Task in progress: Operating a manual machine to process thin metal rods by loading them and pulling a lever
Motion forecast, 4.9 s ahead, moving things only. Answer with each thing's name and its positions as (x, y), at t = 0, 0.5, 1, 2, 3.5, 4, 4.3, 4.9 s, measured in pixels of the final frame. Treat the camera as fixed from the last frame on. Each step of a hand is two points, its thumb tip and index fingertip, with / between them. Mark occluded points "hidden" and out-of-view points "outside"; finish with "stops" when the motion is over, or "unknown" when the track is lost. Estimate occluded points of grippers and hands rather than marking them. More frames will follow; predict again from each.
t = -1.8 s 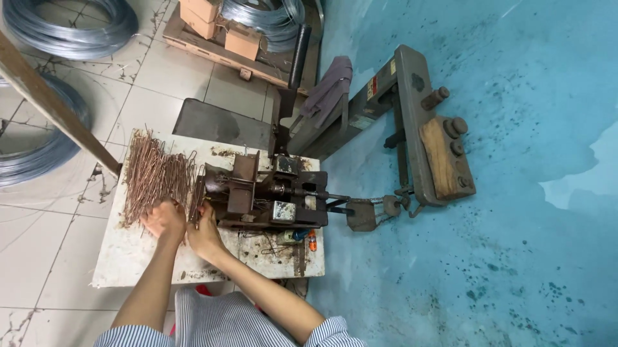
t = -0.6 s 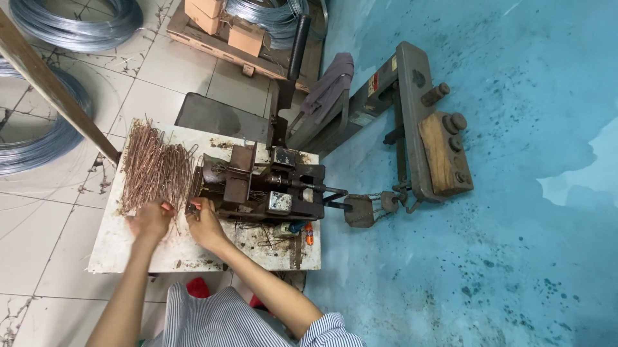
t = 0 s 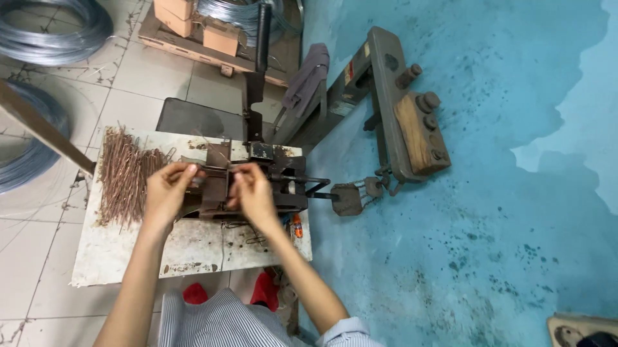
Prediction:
bent copper-colored rod: (216, 170) (238, 169) (235, 170) (238, 171) (230, 164) hidden hidden hidden
long thin gray wire: (223, 246) (223, 246) (223, 246) (223, 246) (229, 209) (225, 213) (223, 224) (226, 234)
left hand: (196, 169)/(196, 168) (195, 175)/(203, 171) (196, 172)/(199, 168) (209, 174)/(208, 169) (201, 191)/(220, 170) (235, 193)/(221, 170) (233, 201)/(219, 167) (228, 206)/(233, 168)
right hand: (239, 174)/(234, 170) (275, 173)/(270, 172) (268, 172)/(266, 168) (266, 173)/(265, 172) (232, 225)/(230, 202) (218, 233)/(217, 207) (236, 217)/(232, 208) (325, 184)/(339, 179)

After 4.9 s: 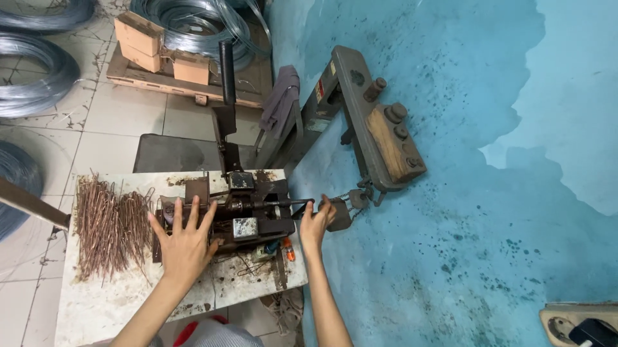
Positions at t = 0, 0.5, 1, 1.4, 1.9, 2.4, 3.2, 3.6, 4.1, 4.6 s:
black metal hand crank: (303, 207) (302, 210) (301, 209) (301, 209) (302, 205) (303, 208) (298, 209) (298, 175) (294, 178) (295, 209)
left hand: (214, 241)/(215, 202) (217, 242)/(217, 207) (215, 241)/(217, 208) (215, 241)/(214, 200) (214, 242)/(209, 195) (217, 241)/(215, 207) (218, 241)/(203, 199) (217, 242)/(205, 200) (218, 244)/(204, 200) (227, 165)/(209, 140)
right hand: (309, 204)/(322, 197) (306, 197)/(301, 205) (307, 197)/(301, 204) (307, 196)/(301, 203) (307, 197)/(299, 199) (307, 197)/(300, 202) (292, 196)/(299, 207) (294, 194)/(295, 182) (293, 196)/(289, 185) (290, 200)/(293, 190)

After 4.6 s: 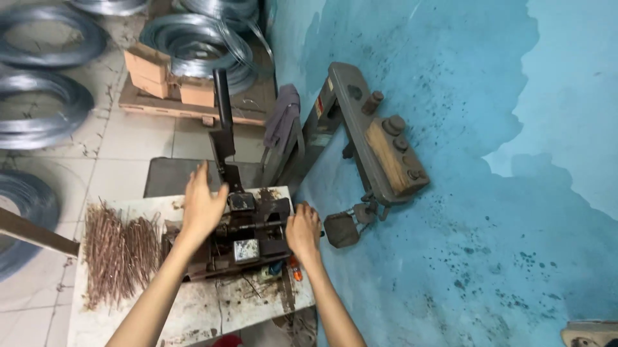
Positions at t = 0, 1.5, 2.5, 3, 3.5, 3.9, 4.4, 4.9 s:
black-handled clamp lever: (226, 130) (250, 258) (251, 252) (250, 251) (252, 255) (252, 253) stops
black metal hand crank: (298, 227) (299, 226) (314, 241) (303, 189) (300, 230) (309, 251) (308, 194) (299, 218)
left hand: (226, 187)/(207, 163) (278, 297)/(271, 296) (298, 295)/(284, 287) (296, 295)/(284, 288) (293, 290)/(286, 285) (297, 299)/(285, 290) (299, 297)/(285, 286) (292, 288)/(286, 265)
right hand: (292, 217)/(296, 207) (300, 210)/(292, 208) (343, 256)/(343, 257) (316, 171)/(324, 144) (306, 251)/(299, 243) (332, 272)/(332, 271) (327, 177)/(329, 165) (297, 212)/(297, 205)

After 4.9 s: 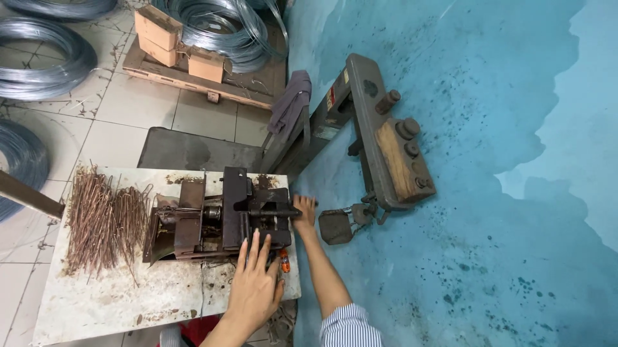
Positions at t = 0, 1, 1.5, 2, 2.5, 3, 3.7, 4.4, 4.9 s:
black metal hand crank: (295, 209) (314, 199) (296, 195) (294, 224) (308, 242) (313, 192) (294, 197) (297, 238) (312, 238)
right hand: (294, 203)/(295, 195) (346, 179)/(351, 175) (315, 189)/(304, 164) (291, 242)/(293, 237) (325, 260)/(331, 267) (340, 172)/(347, 168) (301, 185)/(301, 174) (303, 267)/(305, 262) (332, 252)/(339, 256)

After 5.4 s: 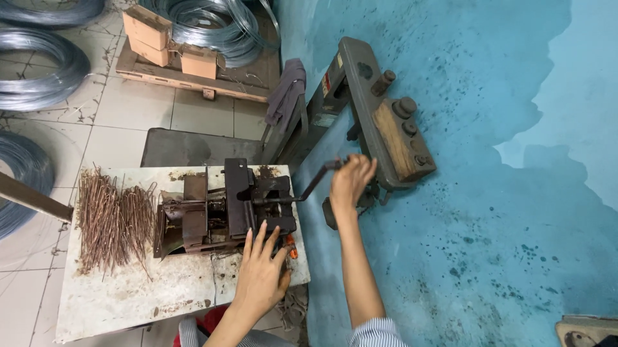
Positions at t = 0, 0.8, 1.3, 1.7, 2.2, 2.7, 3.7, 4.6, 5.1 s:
black-handled clamp lever: (250, 226) (251, 229) (251, 228) (250, 237) (236, 114) (228, 99) stops
black metal hand crank: (315, 181) (296, 200) (297, 209) (299, 212) hidden hidden (303, 211) (299, 203) (299, 207)
left hand: (287, 270)/(284, 255) (287, 264)/(284, 248) (293, 266)/(293, 249) (220, 218)/(219, 203) (215, 213)/(203, 191) (215, 215)/(202, 190) (215, 215)/(203, 191) (219, 204)/(217, 203) (215, 211)/(221, 207)
right hand: (337, 158)/(350, 157) (294, 203)/(292, 189) (303, 227)/(302, 213) (245, 280)/(259, 259) (224, 90)/(242, 77) (236, 104)/(239, 85) (315, 189)/(303, 202) (301, 183)/(301, 184) (300, 182)/(298, 184)

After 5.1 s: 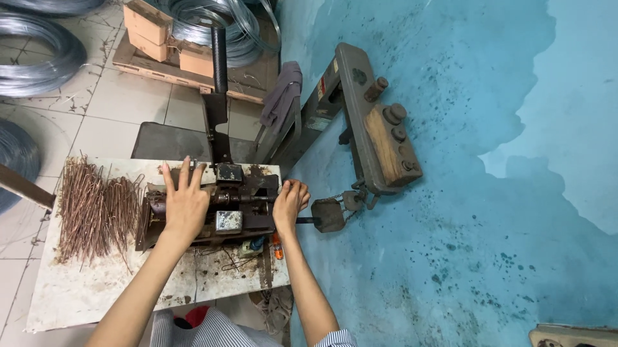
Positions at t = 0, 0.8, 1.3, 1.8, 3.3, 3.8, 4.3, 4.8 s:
bent copper-colored rod: hidden hidden hidden hidden (222, 177) (213, 192) (204, 193) (212, 196)
left hand: (200, 206)/(206, 201) (118, 232)/(105, 230) (114, 214)/(111, 208) (118, 207)/(108, 213) (219, 214)/(219, 213) (165, 215)/(161, 203) (172, 208)/(179, 192) (179, 214)/(191, 192)
right hand: (289, 182)/(287, 184) (214, 198)/(210, 198) (156, 233)/(152, 230) (183, 228)/(181, 226) (211, 207)/(213, 200) (244, 193)/(246, 193) (225, 197)/(229, 196) (243, 199)/(242, 195)

